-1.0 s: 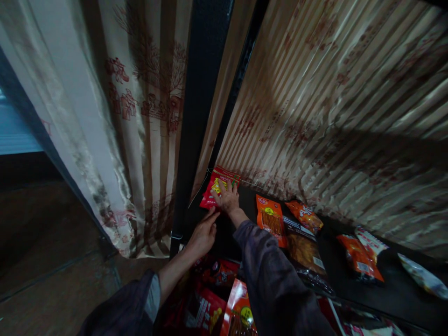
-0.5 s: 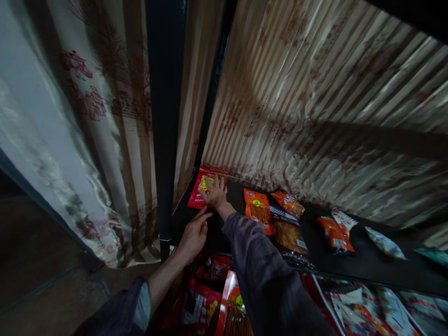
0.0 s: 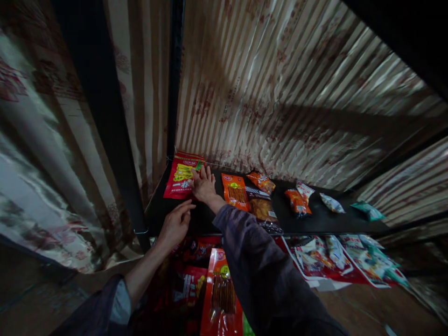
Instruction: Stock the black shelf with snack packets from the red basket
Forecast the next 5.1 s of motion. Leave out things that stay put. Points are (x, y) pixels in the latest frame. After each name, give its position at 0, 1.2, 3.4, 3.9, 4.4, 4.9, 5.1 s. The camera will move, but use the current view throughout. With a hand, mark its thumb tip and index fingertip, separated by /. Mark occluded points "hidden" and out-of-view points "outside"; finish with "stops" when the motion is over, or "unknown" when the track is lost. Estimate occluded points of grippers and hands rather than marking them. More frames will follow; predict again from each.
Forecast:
red snack packet with yellow sticks: (189, 287) (190, 287) (192, 291) (202, 274) (220, 267) (239, 262) (239, 255)
orange snack packet with brown sticks: (223, 294) (242, 300) (241, 298) (265, 292) (247, 329) stops
left hand: (187, 213)/(196, 208) (192, 290)/(198, 278) (198, 296)/(199, 298) (189, 272)/(191, 271) (210, 274)/(212, 266) (225, 250)/(222, 241) (223, 242)/(220, 234)
right hand: (189, 182)/(192, 170) (248, 275)/(241, 271) (236, 287)/(236, 293) (259, 273)/(259, 279) (248, 268)/(243, 267) (252, 293)/(239, 283) (257, 280)/(240, 278)

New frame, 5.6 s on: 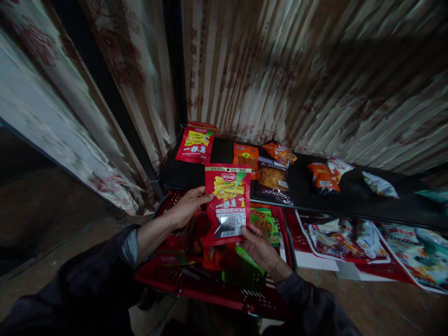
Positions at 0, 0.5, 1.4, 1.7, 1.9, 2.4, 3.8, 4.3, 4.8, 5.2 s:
red snack packet with yellow sticks: (228, 203) (232, 197) (242, 218) (245, 218) (247, 217) (249, 223) (222, 202) (228, 200) stops
left hand: (218, 198)/(217, 194) (227, 214)/(229, 209) (229, 231)/(230, 226) (231, 227)/(231, 224) (231, 225)/(229, 228) (231, 230)/(225, 235) (201, 171)/(205, 173) (212, 183)/(214, 188) (218, 189)/(220, 194) (216, 186)/(224, 188)
right hand: (242, 229)/(239, 226) (243, 226)/(242, 223) (269, 206)/(259, 206) (274, 201)/(265, 202) (277, 200)/(269, 201) (287, 200)/(278, 201) (244, 227)/(241, 225) (255, 215)/(249, 214) (257, 215)/(252, 214) (255, 219)/(257, 207)

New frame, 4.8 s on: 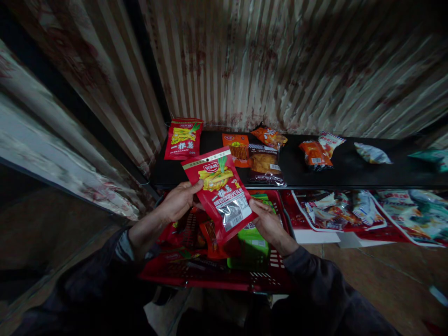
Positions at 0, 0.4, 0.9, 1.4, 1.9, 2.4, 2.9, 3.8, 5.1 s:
red snack packet with yellow sticks: (221, 193) (218, 191) (218, 187) (244, 174) (231, 188) (222, 193) (230, 187) (235, 187) (245, 186)
left hand: (207, 182)/(210, 187) (205, 180)/(213, 180) (206, 179)/(213, 180) (215, 182)/(216, 182) (209, 177)/(211, 177) (203, 176)/(207, 176) (218, 195)/(222, 196) (222, 199)/(223, 200) (228, 217)/(222, 212)
right hand: (250, 201)/(245, 202) (248, 205)/(249, 193) (237, 220)/(239, 199) (260, 200)/(256, 191) (247, 208)/(241, 202) (231, 219)/(230, 216) (236, 211)/(233, 209) (252, 198)/(250, 194) (261, 194)/(259, 196)

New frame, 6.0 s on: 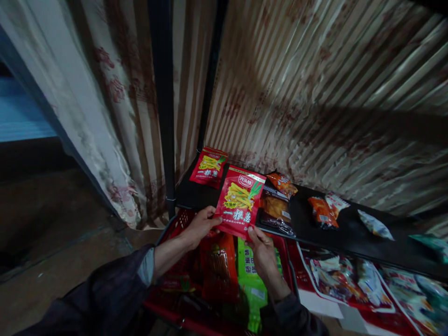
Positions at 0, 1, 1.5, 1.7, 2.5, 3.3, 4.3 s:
red snack packet with yellow sticks: (239, 201) (207, 174) (208, 174) (208, 174) (204, 175) (204, 177) (208, 178)
red snack packet with yellow sticks: (209, 167) (209, 167) (209, 167) (209, 167) (209, 167) (209, 167) (215, 155)
left hand: (225, 221)/(220, 218) (196, 187)/(192, 180) (195, 190)/(195, 180) (197, 192)/(201, 181) (204, 197)/(208, 186) (205, 199)/(208, 188) (210, 162)/(207, 155)
right hand: (249, 229)/(245, 226) (213, 188)/(213, 190) (215, 191)/(214, 195) (215, 191)/(213, 194) (198, 164)/(203, 156) unknown

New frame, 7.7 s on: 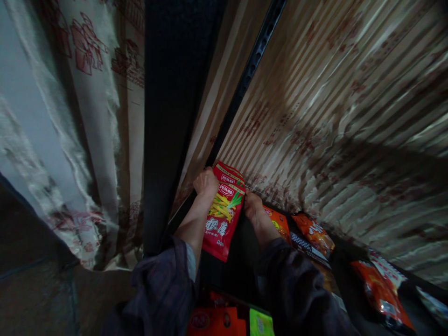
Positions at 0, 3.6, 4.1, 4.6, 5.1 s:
red snack packet with yellow sticks: (221, 217) (213, 214) (212, 214) (212, 214) (210, 218)
left hand: (212, 177)/(212, 175) (224, 208)/(220, 190) (222, 206)/(217, 189) stops
right hand: (240, 188)/(241, 192) (234, 190)/(230, 196) unknown

